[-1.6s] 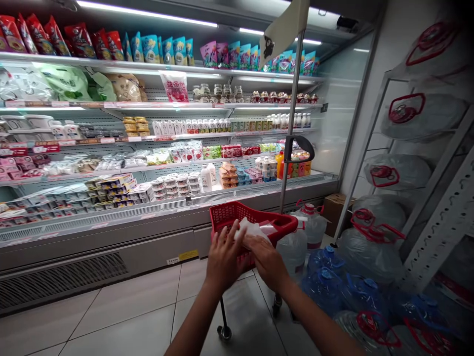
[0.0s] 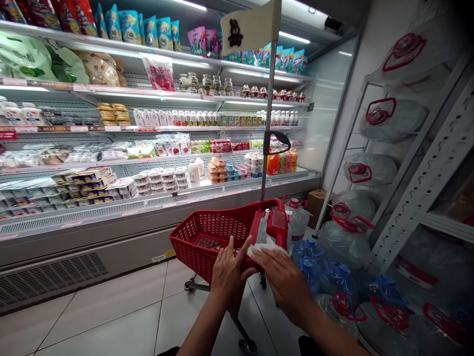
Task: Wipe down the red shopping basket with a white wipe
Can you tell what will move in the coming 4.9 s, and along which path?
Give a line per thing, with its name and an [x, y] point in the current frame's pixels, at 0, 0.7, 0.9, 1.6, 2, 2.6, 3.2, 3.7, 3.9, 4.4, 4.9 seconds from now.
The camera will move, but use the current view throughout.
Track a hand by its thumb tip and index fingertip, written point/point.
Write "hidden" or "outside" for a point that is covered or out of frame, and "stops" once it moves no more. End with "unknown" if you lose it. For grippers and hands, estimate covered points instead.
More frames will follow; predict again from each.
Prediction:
small red shopping basket cart: [224, 240] [218, 250] [220, 250] [223, 254] [222, 250] [218, 249] [215, 247] [216, 245] [217, 243] [218, 243] [221, 243]
white wipe: [263, 247] [262, 236] [275, 227] [271, 222] [256, 236] [257, 231] [256, 226] [252, 226] [246, 234] [248, 232] [229, 256]
left hand: [255, 270]/[248, 239] [247, 269]/[246, 244] [229, 270]/[230, 249] [229, 273]/[231, 251] [231, 271]/[231, 250] [232, 270]/[229, 247] [219, 279]/[216, 255] [226, 277]/[219, 253] [227, 275]/[220, 252] [227, 280]/[221, 252] [224, 283]/[220, 253]
right hand: [269, 270]/[251, 254] [258, 257]/[246, 241] [277, 244]/[263, 230] [281, 241]/[265, 226] [264, 252]/[248, 239] [262, 249]/[249, 233] [262, 242]/[248, 230] [262, 239]/[248, 231] [255, 249]/[241, 239] [256, 241]/[242, 235] [240, 265]/[225, 258]

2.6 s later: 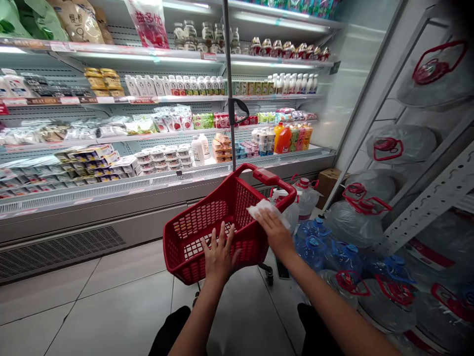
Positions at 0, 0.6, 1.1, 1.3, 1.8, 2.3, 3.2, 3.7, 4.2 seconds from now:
white wipe: [264, 211] [263, 206] [258, 205] [252, 213] [254, 211] [234, 234] [243, 223] [229, 241] [236, 231]
left hand: [237, 247]/[234, 226] [224, 255]/[220, 233] [231, 253]/[223, 231] [232, 252]/[225, 230] [232, 256]/[226, 230] [229, 258]/[225, 232] [213, 267]/[202, 243] [212, 273]/[201, 241] [214, 274]/[210, 248]
right hand: [268, 228]/[255, 213] [269, 221]/[254, 209] [269, 218]/[254, 210] [261, 227]/[246, 218] [262, 220]/[248, 214] [245, 243]/[230, 236] [255, 232]/[241, 222] [245, 249]/[229, 243] [249, 246]/[235, 234]

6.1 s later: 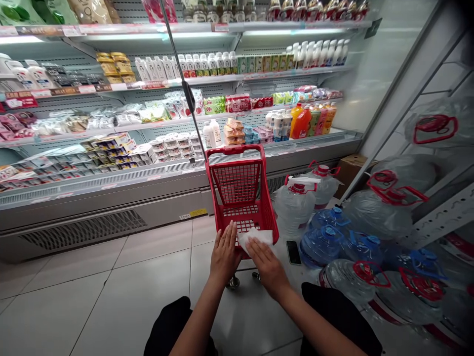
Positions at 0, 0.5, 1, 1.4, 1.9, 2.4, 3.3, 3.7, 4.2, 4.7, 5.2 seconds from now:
small red shopping basket cart: [241, 200] [238, 201] [238, 203] [237, 201] [234, 205] [231, 210] [237, 208] stops
white wipe: [256, 238] [274, 233] [271, 235] [280, 225] [277, 232] [263, 221] [271, 215] [250, 216] [261, 217] [212, 212] [262, 217]
left hand: [239, 247]/[236, 226] [243, 246]/[236, 225] [248, 253]/[246, 226] [258, 246]/[255, 219] [253, 243]/[250, 215] [252, 240]/[252, 215] [230, 231]/[232, 208] [228, 233]/[228, 210] [212, 227]/[213, 208] [208, 228]/[206, 204] [224, 236]/[225, 211]
right hand: [263, 259]/[247, 244] [290, 253]/[274, 238] [284, 257]/[266, 241] [283, 242]/[275, 224] [285, 252]/[275, 233] [261, 235]/[254, 219] [275, 233]/[263, 216] [251, 226]/[241, 214] [268, 231]/[255, 218] [208, 226]/[198, 216] [265, 231]/[251, 217]

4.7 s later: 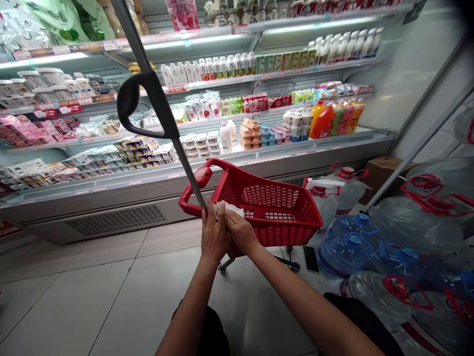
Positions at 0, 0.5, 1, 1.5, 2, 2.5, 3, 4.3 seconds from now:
white wipe: [230, 210] [280, 217] [283, 220] [263, 219] [287, 232] [281, 242] [286, 243] [282, 245]
left hand: [226, 224]/[225, 201] [241, 233]/[242, 209] [240, 231]/[243, 207] [262, 242]/[258, 214] [256, 227]/[251, 207] [263, 234]/[261, 217] [269, 230]/[252, 213] [263, 252]/[252, 229]
right hand: [226, 223]/[217, 212] [283, 232]/[269, 216] [297, 233]/[282, 220] [273, 232]/[261, 219] [301, 248]/[285, 231] [298, 258]/[281, 250] [298, 258]/[281, 244] [289, 259]/[274, 251]

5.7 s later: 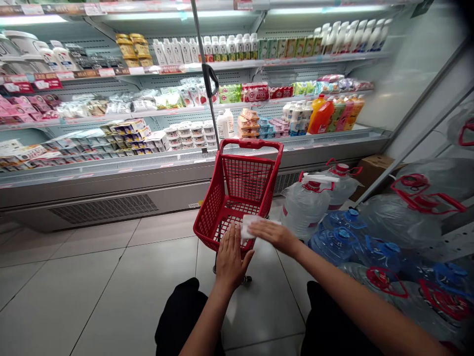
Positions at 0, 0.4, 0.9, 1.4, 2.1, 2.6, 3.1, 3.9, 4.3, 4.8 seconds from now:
small red shopping basket cart: [237, 198] [235, 197] [236, 201] [237, 205] [238, 203] [238, 205] [237, 204] [237, 206] stops
white wipe: [252, 226] [254, 208] [258, 203] [252, 208] [270, 199] [286, 194] [321, 177] [310, 183] [309, 180] [295, 184]
left hand: [253, 250]/[240, 226] [240, 244]/[226, 222] [228, 242]/[213, 221] [234, 240]/[227, 219] [260, 227]/[254, 206] [262, 225]/[257, 204] [272, 226]/[266, 203] [278, 229]/[271, 205] [280, 230]/[275, 206] [268, 232]/[265, 209]
right hand: [263, 233]/[249, 229] [262, 217]/[249, 211] [266, 211]/[252, 204] [265, 219]/[250, 211] [285, 206]/[269, 197] [298, 206]/[281, 195] [337, 195]/[323, 179] [306, 202]/[293, 185] [315, 199]/[298, 185] [305, 201]/[287, 188]

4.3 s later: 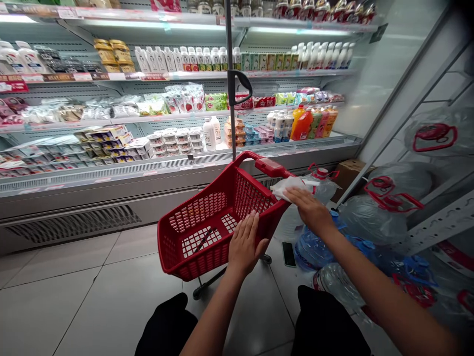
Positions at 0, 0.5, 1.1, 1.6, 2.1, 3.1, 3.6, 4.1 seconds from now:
small red shopping basket cart: [221, 220] [224, 218] [230, 216] [230, 212] [231, 205] [233, 209] [241, 204] [241, 206]
white wipe: [290, 188] [278, 191] [279, 190] [255, 206] [242, 215] [268, 197] [251, 218] [262, 203]
left hand: [265, 239]/[259, 215] [254, 241]/[250, 218] [247, 244]/[241, 222] [232, 244]/[224, 222] [223, 252]/[217, 231] [232, 257]/[218, 236] [235, 259]/[230, 234] [225, 256]/[224, 234]
right hand: [298, 206]/[281, 193] [288, 208]/[271, 195] [288, 206]/[273, 194] [263, 220]/[248, 210] [252, 226]/[237, 217] [276, 212]/[262, 199] [262, 231]/[246, 223] [269, 214]/[256, 204]

